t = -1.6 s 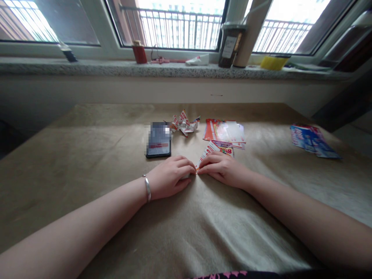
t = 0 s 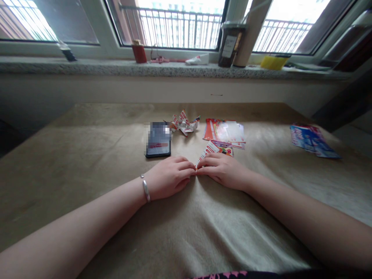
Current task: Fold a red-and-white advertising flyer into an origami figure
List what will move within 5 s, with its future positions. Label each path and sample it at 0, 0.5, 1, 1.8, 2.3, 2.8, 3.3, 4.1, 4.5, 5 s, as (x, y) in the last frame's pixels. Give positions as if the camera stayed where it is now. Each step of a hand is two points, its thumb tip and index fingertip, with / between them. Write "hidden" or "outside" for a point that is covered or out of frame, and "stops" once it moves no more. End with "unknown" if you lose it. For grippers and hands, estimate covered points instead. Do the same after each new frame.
colorful square advertising flyer: (212, 151) (211, 151) (209, 152) (209, 151) (205, 156) (206, 154) (204, 154) (205, 155) stops
right hand: (204, 173)/(196, 176) (205, 174)/(197, 175) (207, 172)/(200, 176) (206, 173)/(199, 176) (210, 172)/(205, 176) (205, 173)/(200, 176) (206, 173)/(203, 175) (206, 172)/(203, 175) (212, 171)/(208, 174) (217, 169)/(215, 175)

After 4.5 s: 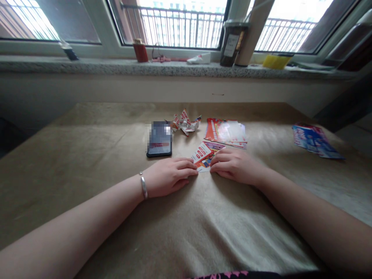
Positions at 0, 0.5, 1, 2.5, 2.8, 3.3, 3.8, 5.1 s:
colorful square advertising flyer: (208, 157) (208, 157) (208, 157) (207, 158) (207, 157) (200, 164) (201, 167) (202, 170)
left hand: (188, 180)/(200, 176) (187, 180)/(199, 176) (186, 177)/(190, 179) (181, 175)/(183, 181) (185, 175)/(195, 170) (189, 181)/(196, 172) (191, 189)/(202, 176) (191, 187)/(204, 174)
right hand: (215, 171)/(211, 174) (220, 168)/(218, 174) (225, 168)/(221, 174) (231, 168)/(228, 173) (221, 168)/(216, 164) (218, 166)/(210, 165) (208, 170)/(205, 153) (219, 172)/(209, 169)

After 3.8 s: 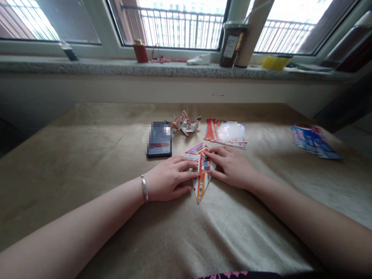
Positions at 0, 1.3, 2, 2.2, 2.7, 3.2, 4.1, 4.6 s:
colorful square advertising flyer: (201, 167) (201, 170) (202, 166) (202, 165) (201, 163) (202, 162) (205, 153) (205, 153)
left hand: (191, 189)/(202, 176) (191, 188)/(204, 174) (187, 175)/(192, 165) (188, 176)/(194, 163) (190, 183)/(194, 165) (188, 179)/(194, 164) (184, 173)/(196, 160) (189, 176)/(197, 162)
right hand: (208, 171)/(204, 154) (218, 173)/(209, 169) (218, 164)/(206, 159) (219, 164)/(206, 162) (217, 183)/(205, 167) (221, 170)/(211, 168) (223, 159)/(222, 162) (215, 158)/(216, 146)

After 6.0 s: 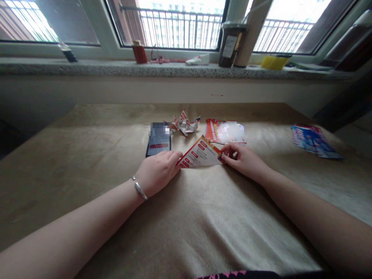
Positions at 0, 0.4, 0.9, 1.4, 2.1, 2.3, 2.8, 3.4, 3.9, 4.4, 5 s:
left hand: (179, 165)/(179, 159) (179, 164)/(186, 163) (189, 180)/(197, 174) (186, 179)/(188, 179) (197, 184)/(192, 182) (194, 176)/(193, 179) (189, 172)/(185, 176) (185, 168)/(182, 168) (190, 177)/(194, 171) (189, 175)/(192, 168) (188, 176)/(192, 167)
right hand: (222, 158)/(220, 155) (222, 164)/(220, 167) (218, 172)/(215, 175) (219, 173)/(217, 177) (215, 176)/(212, 181) (216, 176)/(214, 180) (217, 171)/(213, 173) (213, 171)/(204, 172) (216, 166)/(207, 165) (216, 166)/(210, 167) (216, 166)/(210, 166)

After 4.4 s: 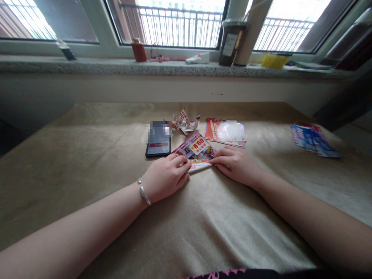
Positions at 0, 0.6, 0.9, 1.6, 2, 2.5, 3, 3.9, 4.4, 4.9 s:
left hand: (189, 174)/(192, 166) (188, 174)/(192, 165) (191, 176)/(193, 165) (192, 182)/(196, 165) (195, 187)/(198, 166) (196, 186)/(199, 166) (196, 189)/(201, 169) (195, 187)/(203, 171) stops
right hand: (216, 164)/(210, 165) (216, 165)/(210, 165) (215, 165)/(211, 165) (218, 164)/(213, 167) (217, 165)/(211, 167) (212, 170)/(204, 169) (211, 171)/(204, 170) (211, 171)/(205, 172) (214, 169)/(210, 171) (218, 168)/(214, 170)

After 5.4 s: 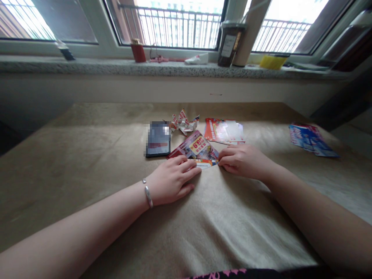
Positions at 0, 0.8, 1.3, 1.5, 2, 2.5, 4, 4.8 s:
left hand: (194, 187)/(202, 172) (195, 187)/(201, 172) (195, 186)/(201, 171) (195, 186)/(202, 171) (195, 186)/(203, 172) (196, 185)/(203, 171) (188, 178)/(190, 177) (184, 179)/(183, 181)
right hand: (224, 163)/(221, 166) (233, 161)/(229, 165) (227, 159)/(228, 161) (224, 159)/(225, 157) (230, 159)/(227, 156) (218, 162)/(214, 164) (212, 169)/(206, 172) (216, 168)/(210, 172)

